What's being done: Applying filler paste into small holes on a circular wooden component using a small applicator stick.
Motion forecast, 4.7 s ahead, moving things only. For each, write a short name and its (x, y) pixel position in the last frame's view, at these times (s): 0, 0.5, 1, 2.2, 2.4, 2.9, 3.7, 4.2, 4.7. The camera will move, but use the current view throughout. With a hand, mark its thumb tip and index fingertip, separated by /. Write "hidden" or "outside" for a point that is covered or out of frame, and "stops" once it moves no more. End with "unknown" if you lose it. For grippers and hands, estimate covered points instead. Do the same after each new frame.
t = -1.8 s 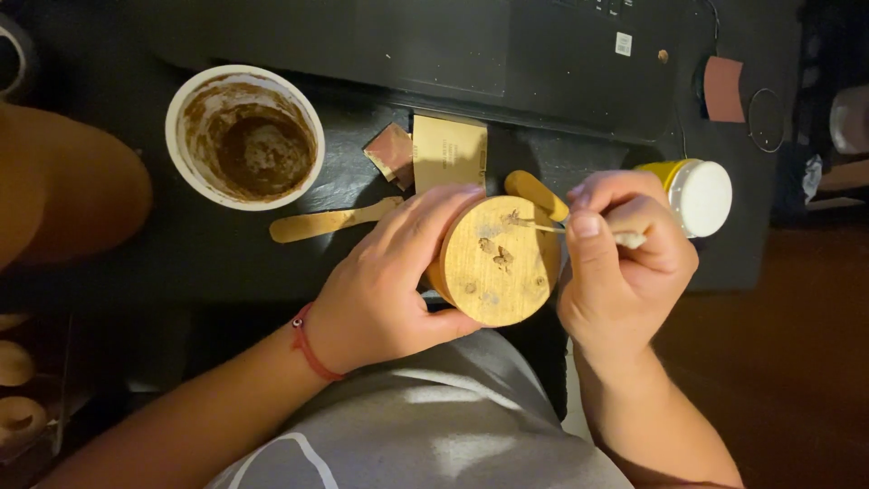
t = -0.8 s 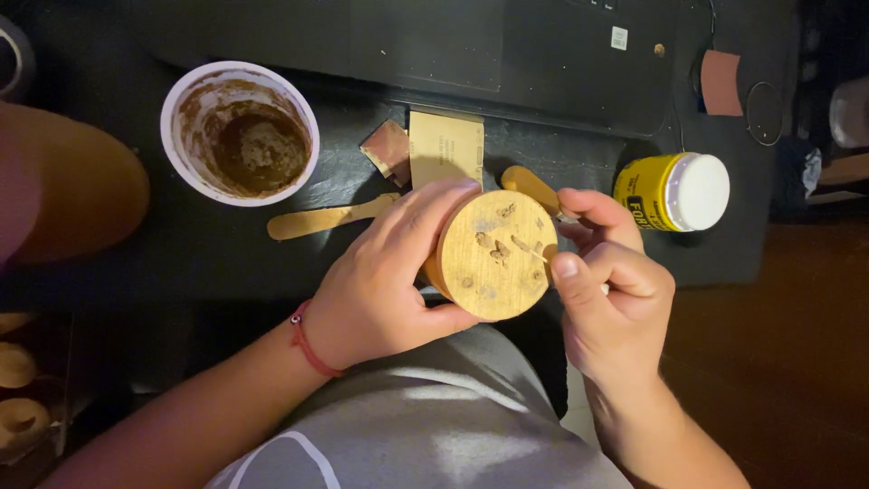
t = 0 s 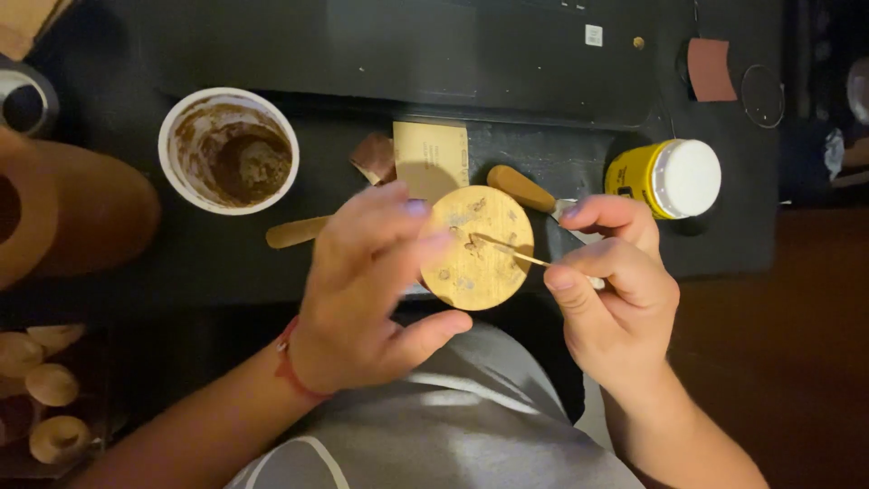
cotton-tipped wooden applicator stick: (542, 262) (555, 270) (566, 270) (571, 208) (556, 191) (544, 189) (529, 206) (530, 190) (535, 184)
left hand: (470, 316)/(448, 245) (516, 229)/(518, 251) (534, 245)/(504, 247) (461, 297)/(443, 167) (470, 335)/(441, 180) (474, 320)/(439, 182) stops
right hand: (554, 271)/(556, 281) (560, 275)/(554, 290) (575, 281)/(573, 269) (561, 200)/(590, 204) (549, 186)/(583, 183) (533, 187)/(562, 177) (514, 199)/(540, 206) (515, 183)/(547, 185) (520, 180)/(550, 177)

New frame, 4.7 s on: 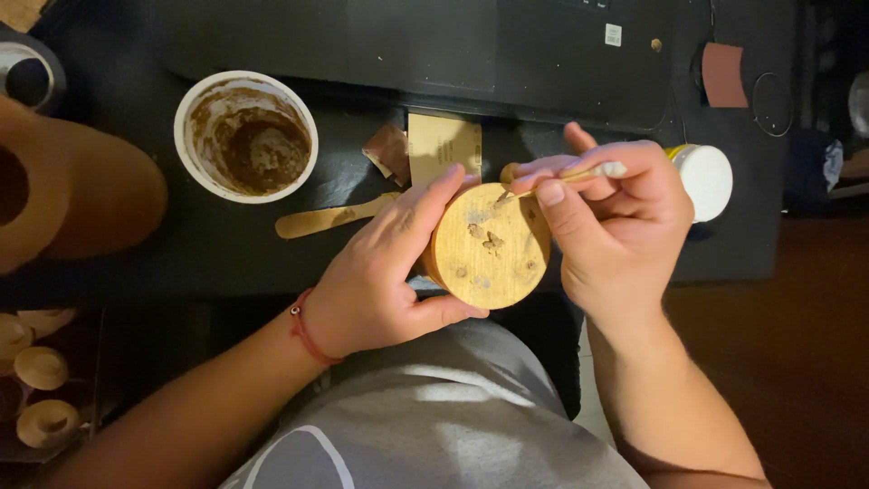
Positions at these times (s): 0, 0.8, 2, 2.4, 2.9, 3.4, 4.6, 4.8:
cotton-tipped wooden applicator stick: (561, 182) (565, 191) (569, 235) (600, 247) (594, 270) (587, 277) (589, 213) (596, 208)
right hand: (546, 177)/(577, 176) (550, 174)/(562, 191) (558, 229)/(582, 230) (593, 245)/(623, 241) (587, 272)/(616, 265) (572, 272)/(600, 273) (576, 210)/(606, 208) (587, 205)/(618, 202)

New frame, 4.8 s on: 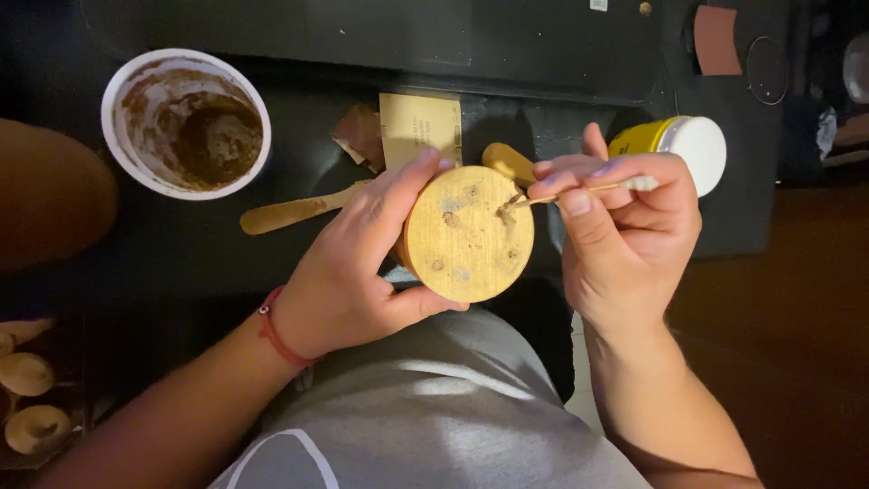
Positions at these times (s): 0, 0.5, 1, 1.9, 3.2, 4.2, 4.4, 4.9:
cotton-tipped wooden applicator stick: (578, 192) (577, 236) (580, 245) (564, 181) (580, 240) (574, 231) (569, 221) (558, 250)
right hand: (569, 188)/(602, 184) (567, 231)/(596, 234) (570, 231)/(604, 246) (551, 176)/(578, 175) (570, 242)/(591, 237) (560, 220)/(586, 231) (559, 212)/(587, 217) (549, 249)/(558, 249)

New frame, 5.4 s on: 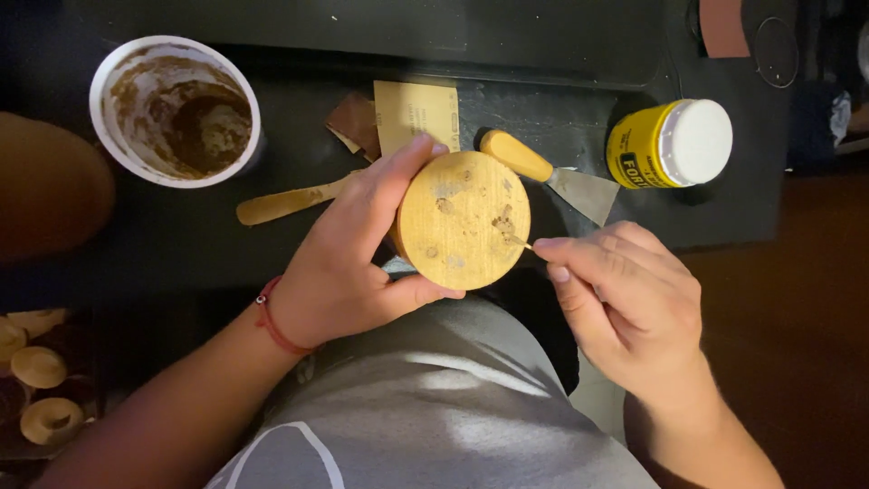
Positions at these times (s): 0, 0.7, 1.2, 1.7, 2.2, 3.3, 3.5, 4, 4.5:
cotton-tipped wooden applicator stick: (554, 257) (545, 274) (549, 270) (564, 243) (527, 240) (552, 241) (555, 240) (564, 242) (580, 244)
right hand: (560, 263)/(544, 250) (549, 290)/(536, 275) (562, 279)/(542, 263) (584, 247)/(572, 246) (535, 247)/(530, 238) (564, 244)/(556, 240) (567, 238)/(558, 240) (576, 239)/(571, 241) (611, 223)/(576, 241)

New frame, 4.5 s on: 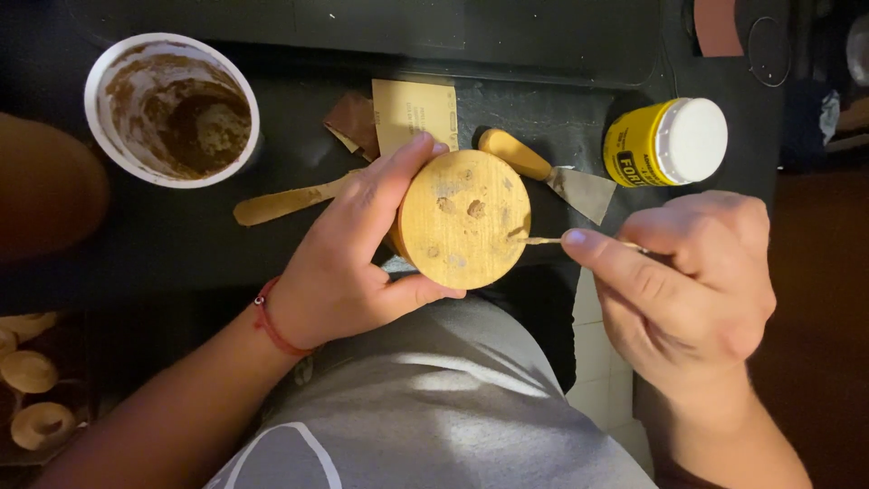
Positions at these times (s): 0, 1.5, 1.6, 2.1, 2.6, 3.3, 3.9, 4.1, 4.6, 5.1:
cotton-tipped wooden applicator stick: (578, 243) (568, 254) (573, 248) (580, 215) (573, 228) (571, 231) (565, 229) (563, 244) (549, 246) (542, 266)
right hand: (608, 222)/(574, 240) (553, 259)/(541, 252) (563, 247)/(551, 248) (578, 216)/(568, 211) (588, 225)/(575, 227) (585, 227)/(575, 227) (571, 225)/(565, 221) (569, 238)/(564, 254) (560, 250)/(544, 236) (539, 276)/(537, 256)

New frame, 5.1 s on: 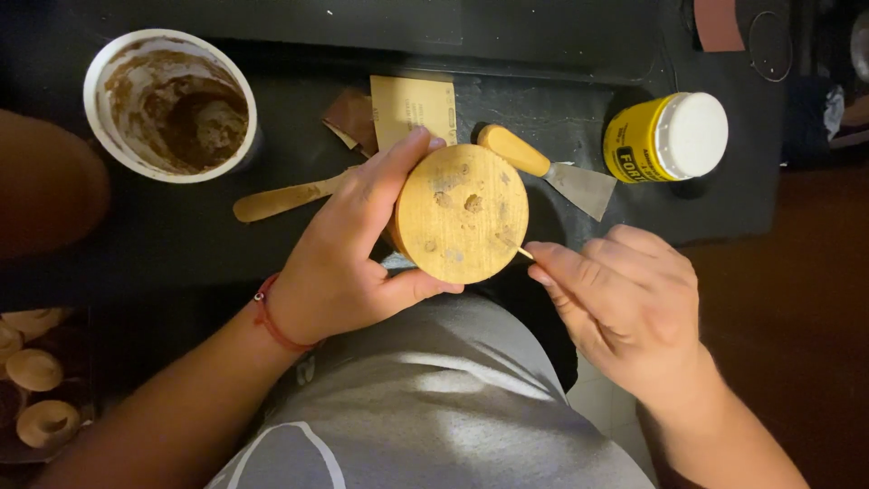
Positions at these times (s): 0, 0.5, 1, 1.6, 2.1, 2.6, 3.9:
cotton-tipped wooden applicator stick: (539, 261) (549, 247) (558, 248) (564, 237) (559, 239) (560, 235) (591, 242)
right hand: (536, 271)/(534, 252) (548, 254)/(543, 243) (563, 257)/(553, 238) (568, 240)/(573, 228) (561, 235)/(570, 248) (566, 237)/(561, 231) (595, 239)/(581, 237)

